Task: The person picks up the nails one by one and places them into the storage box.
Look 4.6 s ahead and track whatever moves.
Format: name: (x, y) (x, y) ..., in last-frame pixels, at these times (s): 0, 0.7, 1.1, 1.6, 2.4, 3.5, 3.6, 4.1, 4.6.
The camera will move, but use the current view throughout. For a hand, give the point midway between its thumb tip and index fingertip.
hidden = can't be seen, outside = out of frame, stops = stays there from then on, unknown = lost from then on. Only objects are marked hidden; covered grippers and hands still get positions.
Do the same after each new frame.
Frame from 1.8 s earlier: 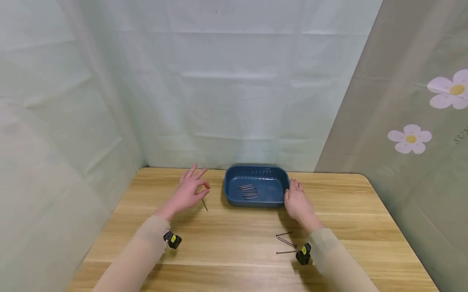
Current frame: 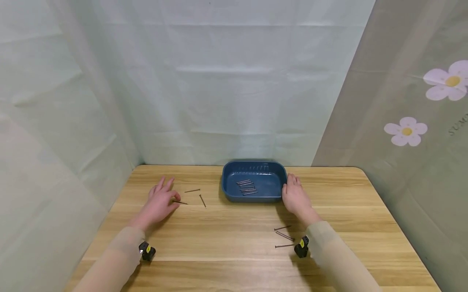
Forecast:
dark metal nail: (181, 203) (183, 204) (183, 204) (183, 204) (185, 200) (231, 184) (234, 183) (241, 184) hidden
left hand: (170, 205) (170, 206) (170, 207) (169, 206) (172, 202) (218, 188) (221, 187) (228, 188) unknown

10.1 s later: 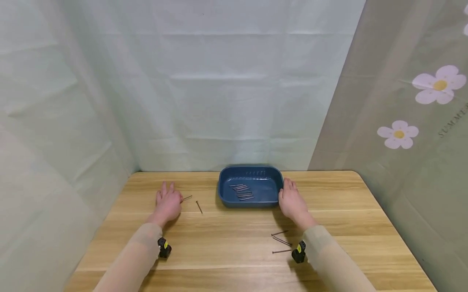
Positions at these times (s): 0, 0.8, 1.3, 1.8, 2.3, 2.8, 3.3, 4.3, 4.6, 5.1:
dark metal nail: (186, 198) (193, 193) (211, 190) (227, 186) (236, 188) (238, 191) (237, 195) (235, 199) stops
left hand: (171, 203) (179, 197) (198, 192) (214, 190) (215, 192) (218, 190) (218, 190) (216, 191) (209, 193) (190, 201)

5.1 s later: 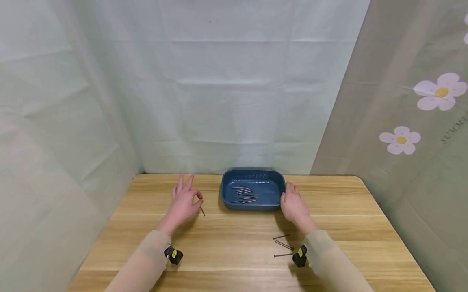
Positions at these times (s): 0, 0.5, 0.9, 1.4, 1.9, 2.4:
left hand: (193, 202) (190, 206) (192, 209) (192, 213) (190, 216) (191, 218)

